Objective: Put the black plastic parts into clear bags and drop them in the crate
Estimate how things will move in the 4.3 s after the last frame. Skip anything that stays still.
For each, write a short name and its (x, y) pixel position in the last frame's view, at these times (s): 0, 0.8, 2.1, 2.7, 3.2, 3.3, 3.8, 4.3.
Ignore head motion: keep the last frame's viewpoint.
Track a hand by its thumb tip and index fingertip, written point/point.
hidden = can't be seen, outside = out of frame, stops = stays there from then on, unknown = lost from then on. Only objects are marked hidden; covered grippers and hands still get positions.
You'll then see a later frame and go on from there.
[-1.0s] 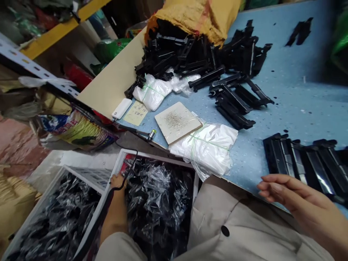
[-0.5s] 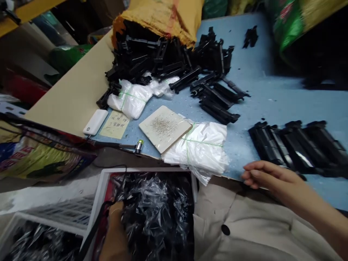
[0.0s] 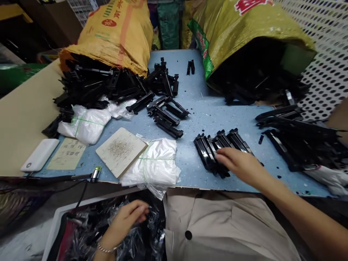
black plastic parts set: (207, 154) (199, 158) (177, 165) (189, 160) (192, 161) (193, 162) (197, 200) (188, 191)
single clear plastic bag: hidden hidden (171, 188) (168, 182) (169, 182) (170, 182) (167, 184) (167, 190)
left hand: (145, 205)/(147, 208) (168, 184)/(160, 176) (174, 194)/(171, 189) (161, 186)/(163, 184) (158, 200)/(162, 192) (154, 201)/(160, 186) (165, 196)/(163, 172) (166, 217)/(165, 194)
right hand: (215, 158)/(215, 152) (201, 144)/(195, 145) (185, 176)/(176, 178) (191, 169)/(181, 172) (197, 173)/(185, 172) (197, 174)/(185, 172) (205, 204)/(202, 222) (192, 198)/(186, 208)

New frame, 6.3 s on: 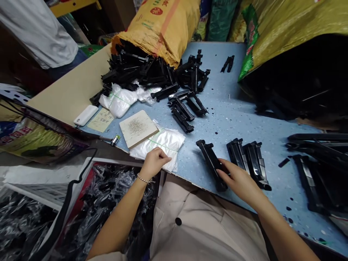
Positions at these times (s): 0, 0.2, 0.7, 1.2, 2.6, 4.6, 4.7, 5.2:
black plastic parts set: (212, 165) (206, 159) (210, 154) hidden (193, 167) hidden hidden hidden
black plastic parts set: (238, 155) (238, 155) (238, 155) (238, 155) (238, 155) (245, 167) (243, 167) (217, 155)
left hand: (169, 157)/(165, 159) (169, 160)/(164, 157) (167, 158)/(168, 156) (163, 166)/(166, 159) (162, 151)/(163, 151) (151, 203)/(140, 214) (159, 190)/(154, 194) (169, 154)/(165, 160)
right hand: (218, 170)/(216, 161) (215, 164)/(214, 156) (176, 148)/(177, 148) (176, 125)/(175, 124) (193, 174)/(187, 178) (240, 153)/(225, 149) (238, 150)/(225, 150) (211, 162)/(202, 159)

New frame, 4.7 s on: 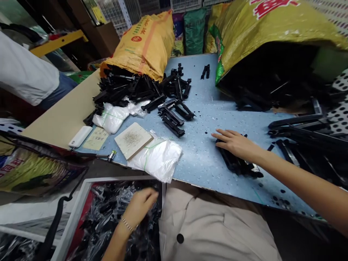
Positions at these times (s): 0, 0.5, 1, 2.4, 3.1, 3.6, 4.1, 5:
black plastic parts set: (231, 158) (200, 151) (187, 148) (180, 161) hidden hidden hidden hidden
black plastic parts set: (250, 165) (250, 165) (250, 165) (250, 165) (250, 165) (232, 160) (204, 153) (174, 168)
left hand: (160, 197)/(156, 203) (164, 159)/(162, 166) (165, 159)/(166, 162) (154, 163)/(159, 148) (131, 234)/(133, 224) (143, 207)/(137, 221) (169, 160)/(167, 164) (157, 160)/(162, 148)
right hand: (227, 145)/(217, 147) (203, 159)/(196, 159) (189, 158)/(184, 161) (184, 170)/(177, 179) (197, 175)/(188, 169) (243, 151)/(234, 148) (211, 162)/(208, 160) (185, 179)/(180, 187)

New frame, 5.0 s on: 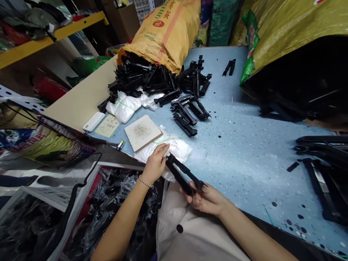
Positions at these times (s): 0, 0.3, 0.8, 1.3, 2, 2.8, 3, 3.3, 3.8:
black plastic parts set: (185, 175) (179, 163) (110, 234) hidden hidden hidden hidden hidden hidden
black plastic parts set: (185, 125) (185, 125) (185, 125) (183, 127) (215, 159) (219, 153) (219, 152) (223, 161) (242, 179)
black plastic parts set: (199, 109) (199, 109) (199, 109) (199, 109) (199, 109) (199, 109) (199, 109) (199, 109) (202, 139)
single clear plastic bag: (169, 162) (177, 159) (110, 232) hidden hidden hidden hidden hidden hidden
left hand: (164, 158)/(171, 146) (176, 187)/(189, 169) (113, 241)/(117, 235) (144, 206)/(141, 215) (217, 166)/(203, 145) (219, 165)/(205, 141) (218, 165)/(205, 141) (221, 160)/(220, 158) (201, 130)/(201, 129)
right hand: (192, 183)/(185, 190) (183, 174)/(181, 178) (178, 190)/(171, 184) (192, 131)/(191, 131) (223, 142)/(220, 147) (228, 153)/(224, 152) (224, 150)/(222, 154) (211, 116)/(211, 120) (214, 137)/(210, 148)

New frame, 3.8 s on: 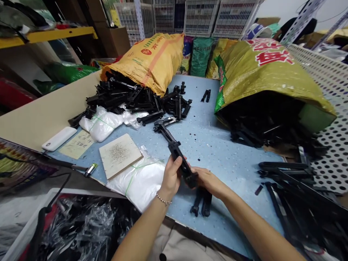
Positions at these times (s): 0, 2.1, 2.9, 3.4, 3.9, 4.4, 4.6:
black plastic parts set: (182, 165) (178, 180) (202, 195) stops
black plastic parts set: (166, 133) (166, 133) (175, 169) (178, 178) (179, 180) (177, 187) (184, 182)
left hand: (180, 159)/(181, 154) (183, 172)/(173, 159) (175, 163)/(173, 153) (184, 177)/(183, 173) (182, 177)/(185, 176) (183, 182)/(185, 179) (191, 199)/(184, 179)
right hand: (192, 164)/(189, 174) (187, 193)/(192, 209) (184, 181)/(183, 179) (188, 162)/(189, 174) (187, 213)/(188, 213) (186, 221)/(190, 220) (188, 212)/(191, 230)

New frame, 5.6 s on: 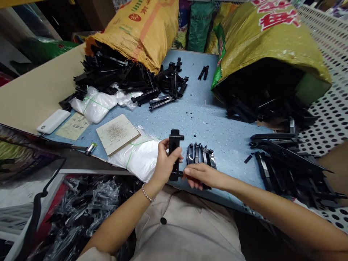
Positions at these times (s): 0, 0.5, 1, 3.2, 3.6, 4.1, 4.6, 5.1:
black plastic parts set: (175, 154) (180, 159) (186, 159) (190, 165) (190, 165) hidden hidden hidden
black plastic parts set: hidden hidden hidden (172, 155) (182, 189) (176, 186) (171, 169) hidden
black plastic parts set: hidden hidden hidden (195, 140) (195, 140) (195, 140) (192, 136) (186, 149)
left hand: (182, 151)/(171, 142) (178, 148)/(174, 144) (186, 153)/(179, 141) (173, 142)/(177, 143) (185, 178)/(180, 163) (183, 175)/(176, 160) (174, 157)/(173, 150) unknown
right hand: (184, 172)/(184, 180) (189, 169)/(189, 172) (181, 119)/(182, 112) unknown

